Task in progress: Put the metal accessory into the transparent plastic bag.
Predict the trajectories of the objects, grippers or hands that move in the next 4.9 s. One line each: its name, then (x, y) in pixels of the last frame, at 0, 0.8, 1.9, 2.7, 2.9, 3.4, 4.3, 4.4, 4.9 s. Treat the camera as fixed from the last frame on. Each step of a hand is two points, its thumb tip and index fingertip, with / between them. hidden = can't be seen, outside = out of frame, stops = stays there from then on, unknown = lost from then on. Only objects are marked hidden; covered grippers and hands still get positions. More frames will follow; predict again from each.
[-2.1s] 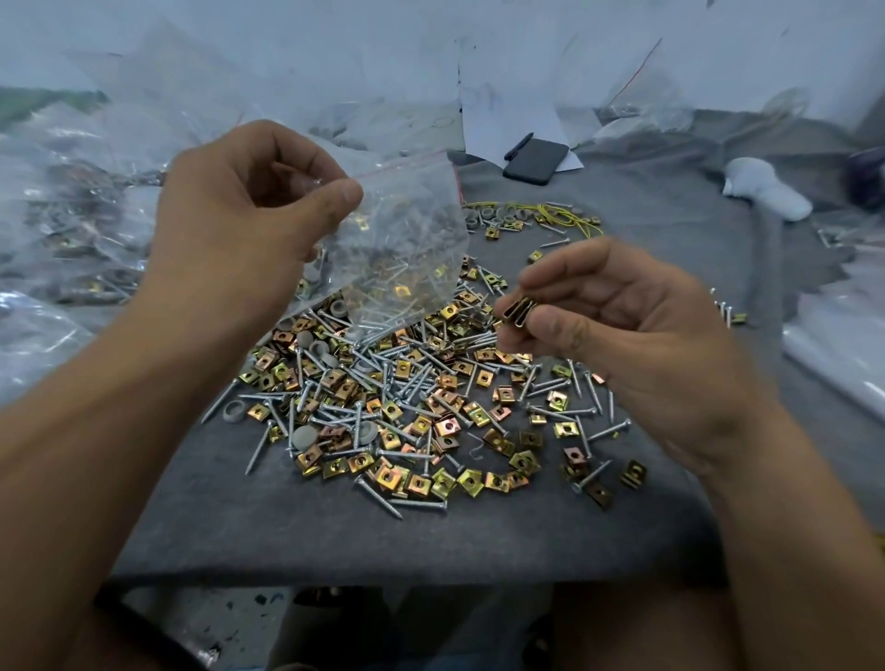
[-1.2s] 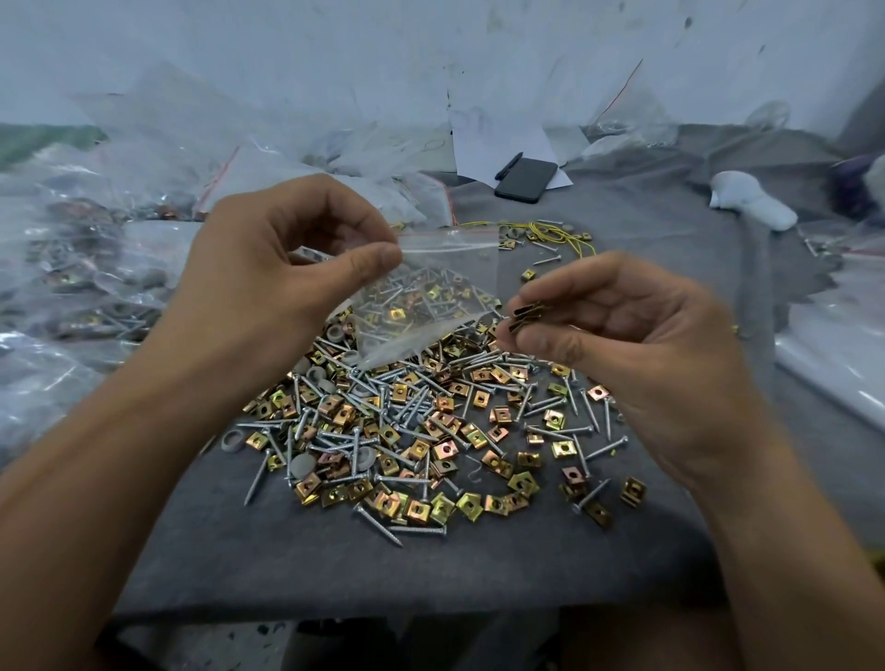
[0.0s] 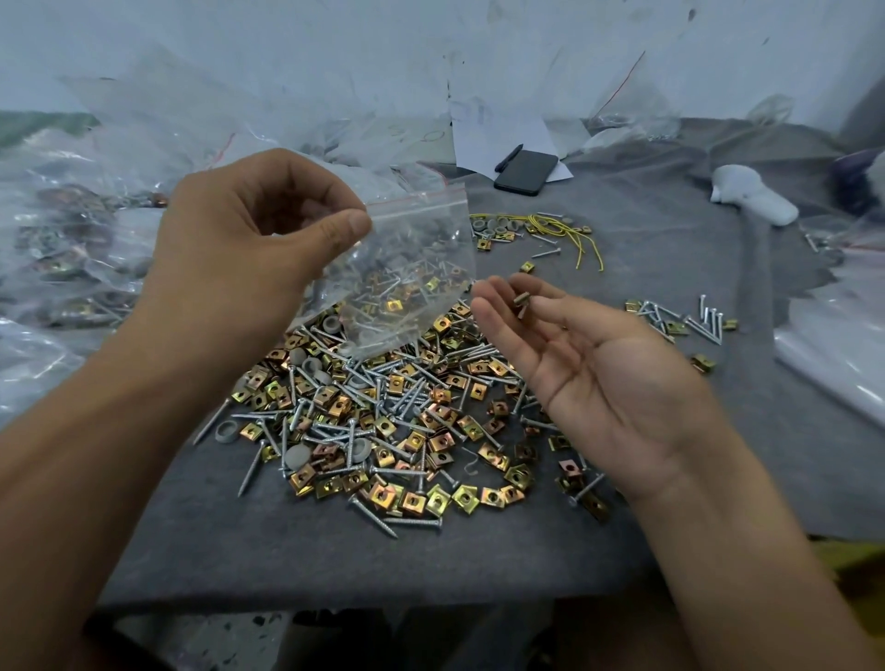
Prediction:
small clear zip bag with red strip: (398, 266) (395, 263) (397, 267) (400, 266) (400, 266) (396, 266) (394, 267) (394, 266) (438, 313)
brass clip nuts: (521, 303) (529, 305) hidden hidden hidden (608, 335) (630, 279) (633, 272) (646, 237)
left hand: (368, 223)/(357, 217) (362, 217)/(352, 209) (357, 214)/(346, 213) (355, 218)/(346, 211) (354, 217)/(347, 212) (351, 215)/(343, 211) (354, 222)/(343, 218) (354, 221)/(345, 217) (424, 280)/(419, 270)
right hand: (525, 304)/(506, 274) (552, 282)/(493, 259) (496, 418)/(500, 410) (482, 394)/(496, 386) (479, 420)/(481, 409) (594, 276)/(600, 306) (485, 364)/(497, 384) (561, 288)/(569, 318) (623, 212)/(621, 185)

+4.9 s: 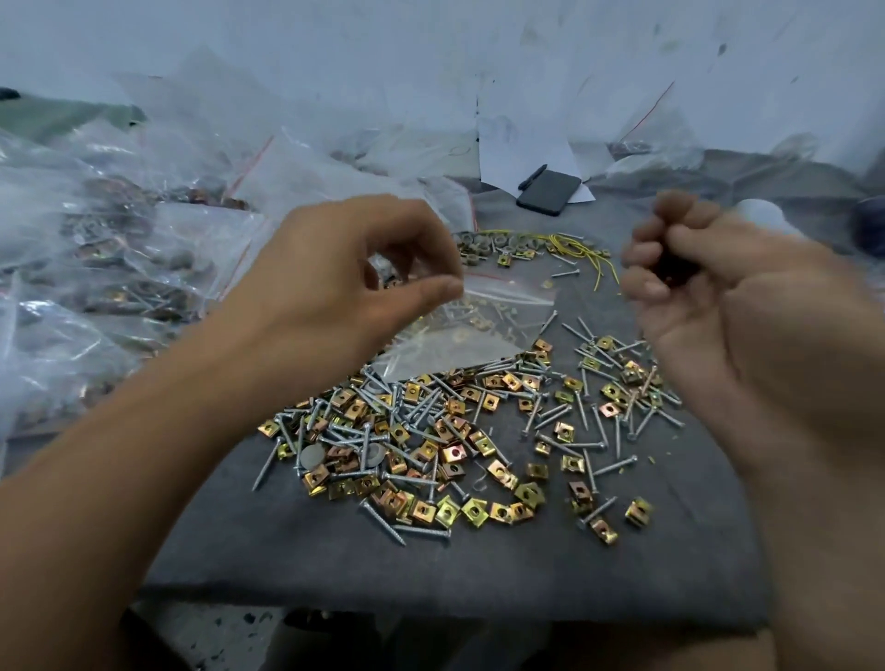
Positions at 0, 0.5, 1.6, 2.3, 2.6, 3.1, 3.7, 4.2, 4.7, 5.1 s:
small clear zip bag with red strip: (463, 325) (457, 382) (474, 352) (543, 335) (541, 345) (553, 362) (584, 340) (527, 315) (334, 223) (268, 215)
left hand: (452, 292)/(449, 283) (468, 332)/(475, 361) (468, 288)/(473, 307) (617, 418)/(597, 421) (591, 429)/(584, 426) (634, 450)/(645, 423) (591, 322)/(570, 307) (513, 245)/(488, 222) (297, 130)/(272, 94) (184, 112)/(151, 85)
right hand: (651, 240)/(652, 215) (531, 316)/(489, 335) (537, 322)/(492, 323) (591, 386)/(554, 348) (592, 405)/(569, 362) (581, 431)/(560, 371) (623, 347)/(584, 326) (565, 277)/(541, 292) (481, 323)/(462, 316) (379, 335)/(367, 323)

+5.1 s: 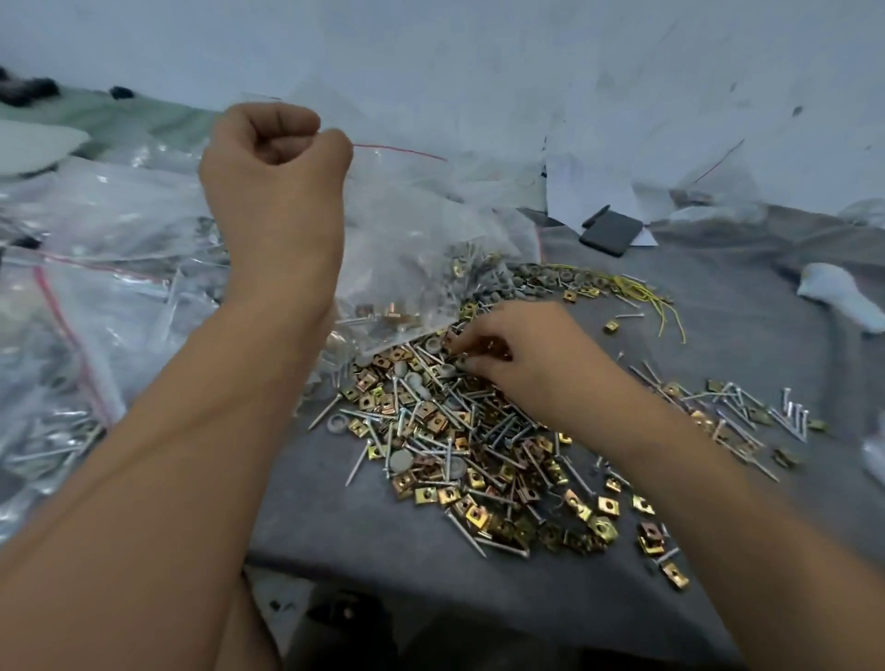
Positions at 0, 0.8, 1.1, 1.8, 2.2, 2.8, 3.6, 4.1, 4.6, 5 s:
small clear zip bag with red strip: (387, 242) (348, 250) (363, 256) (339, 268) (354, 261) (346, 264) (361, 269) (375, 278) (363, 262) (356, 260)
grey plastic cap: hidden hidden (442, 215) (353, 224) (364, 246) hidden hidden hidden hidden hidden
pair of grey plastic caps: hidden hidden hidden hidden hidden hidden (358, 194) (388, 239) (361, 253) hidden
left hand: (340, 151)/(317, 126) (289, 159)/(265, 141) (316, 179)/(298, 160) (312, 181)/(294, 152) (299, 178)/(276, 157) (287, 180)/(263, 161) (325, 185)/(309, 165) (354, 194)/(342, 173) (313, 181)/(297, 161) (302, 183)/(286, 163)
right hand: (460, 358)/(449, 345) (447, 377)/(431, 363) (439, 217)/(443, 188) (342, 218)/(376, 201) (417, 272)/(417, 266) (402, 377)/(403, 361) (365, 190)/(363, 178) (407, 202)/(402, 238) (353, 368)/(350, 366) (398, 462)/(392, 451)

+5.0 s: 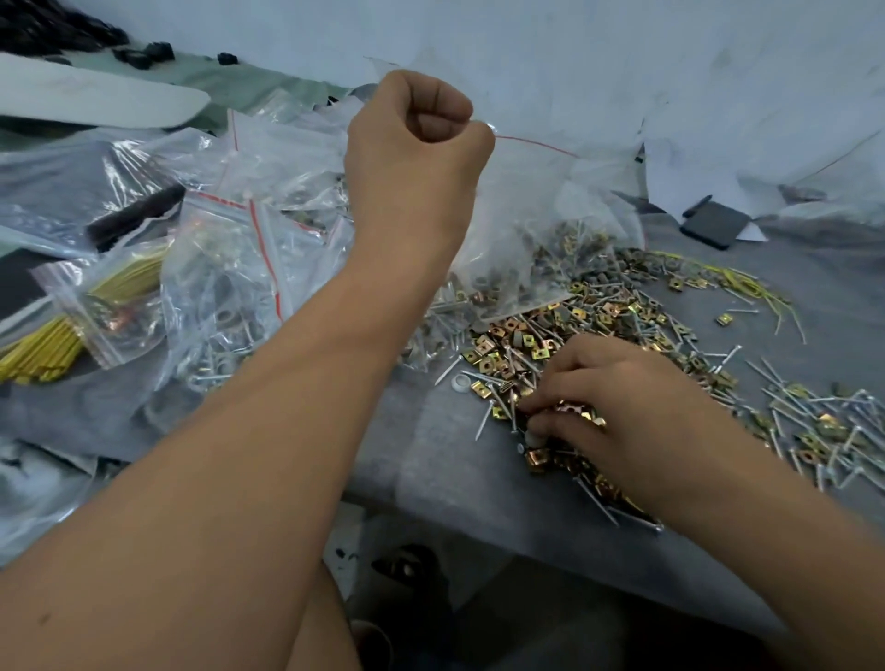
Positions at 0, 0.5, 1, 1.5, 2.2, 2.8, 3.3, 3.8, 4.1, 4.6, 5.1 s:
small clear zip bag with red strip: (509, 221) (509, 223) (506, 226) (501, 224) (516, 238) (540, 226) (552, 231) (601, 274) (650, 278) (677, 289) (686, 292)
round grey plastic cap: (534, 437) hidden hidden hidden (532, 154) hidden hidden hidden hidden hidden hidden
grey plastic ring washer: (460, 383) (460, 383) (453, 382) (458, 378) (535, 181) hidden hidden hidden hidden hidden hidden
left hand: (471, 139)/(461, 118) (470, 142)/(460, 121) (470, 140)/(460, 118) (465, 138)/(457, 116) (502, 147)/(504, 107) (533, 146)/(531, 112) (555, 153)/(549, 118) (620, 187)/(593, 166) (639, 240)/(635, 229) (694, 221)/(681, 217) (704, 222)/(687, 226)
right hand: (529, 424)/(521, 413) (533, 429)/(540, 416) (451, 381)/(462, 376) (469, 372)/(458, 368) (539, 171)/(544, 160) (578, 151)/(563, 201) (594, 194)/(589, 204) (677, 237)/(726, 188) (726, 219)/(774, 190) (745, 236)/(766, 216) (758, 216)/(815, 193)

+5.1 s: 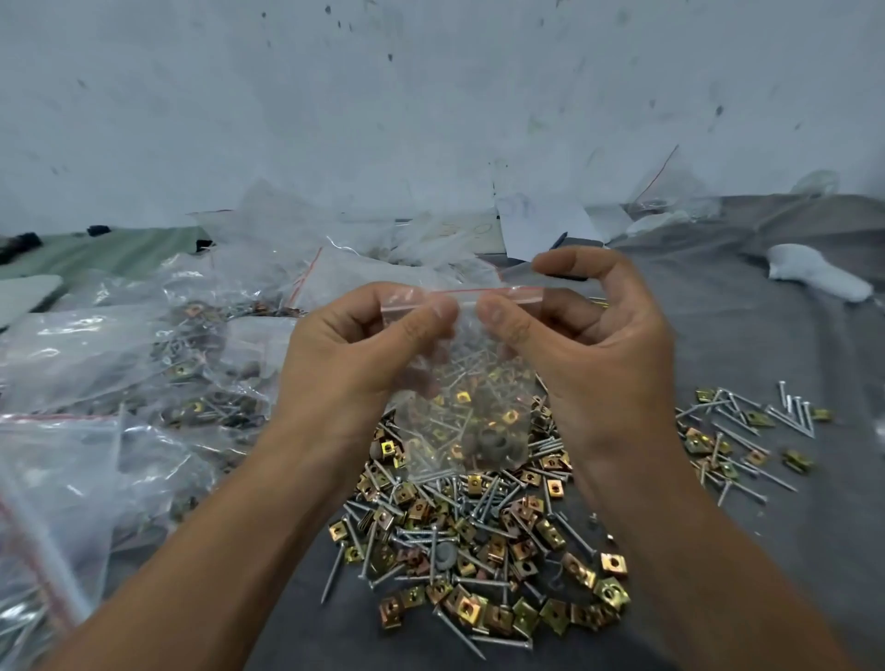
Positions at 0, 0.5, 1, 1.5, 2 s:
small clear zip bag with red strip: (462, 383) (466, 392) (495, 359) (459, 377) (480, 397)
left hand: (449, 317)/(448, 318) (444, 328)/(451, 328) (427, 316)/(454, 320) (455, 313)/(467, 309) (465, 332)/(470, 328)
right hand: (486, 302)/(538, 262) (488, 307)/(531, 262) (550, 270)/(580, 229) (518, 287)/(546, 240) (524, 299)/(549, 254)

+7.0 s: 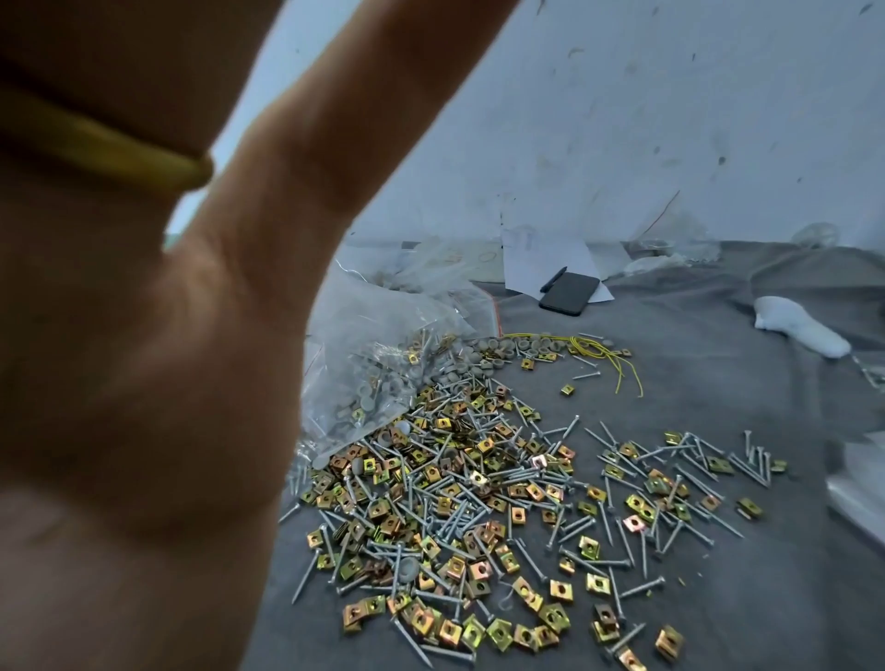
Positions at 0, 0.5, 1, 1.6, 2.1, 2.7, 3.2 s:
empty clear zip bag: hidden hidden hidden hidden outside outside (668, 376)

